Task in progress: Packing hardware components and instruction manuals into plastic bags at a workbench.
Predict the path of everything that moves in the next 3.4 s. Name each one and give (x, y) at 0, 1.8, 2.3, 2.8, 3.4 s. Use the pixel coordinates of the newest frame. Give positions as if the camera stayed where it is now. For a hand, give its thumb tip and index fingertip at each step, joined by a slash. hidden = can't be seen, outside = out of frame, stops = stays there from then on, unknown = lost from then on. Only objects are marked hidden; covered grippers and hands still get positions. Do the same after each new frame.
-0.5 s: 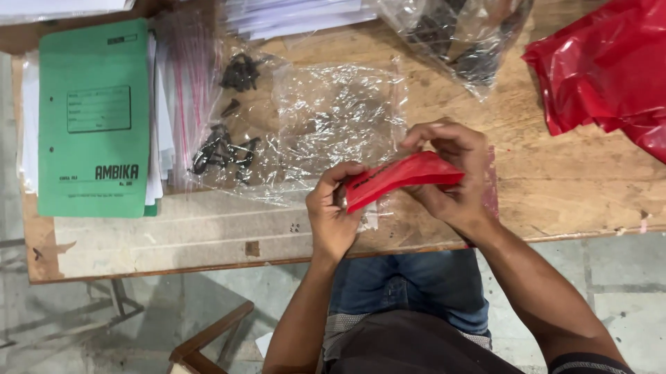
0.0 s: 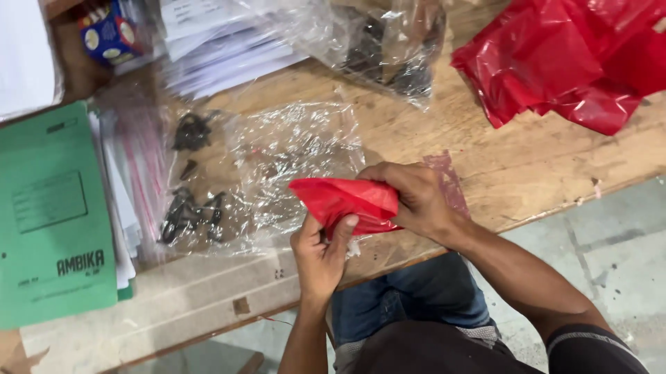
left hand: (354, 218)/(344, 206) (367, 227)/(358, 208) (373, 233)/(365, 214) (385, 234)/(378, 222) (379, 234)/(371, 220)

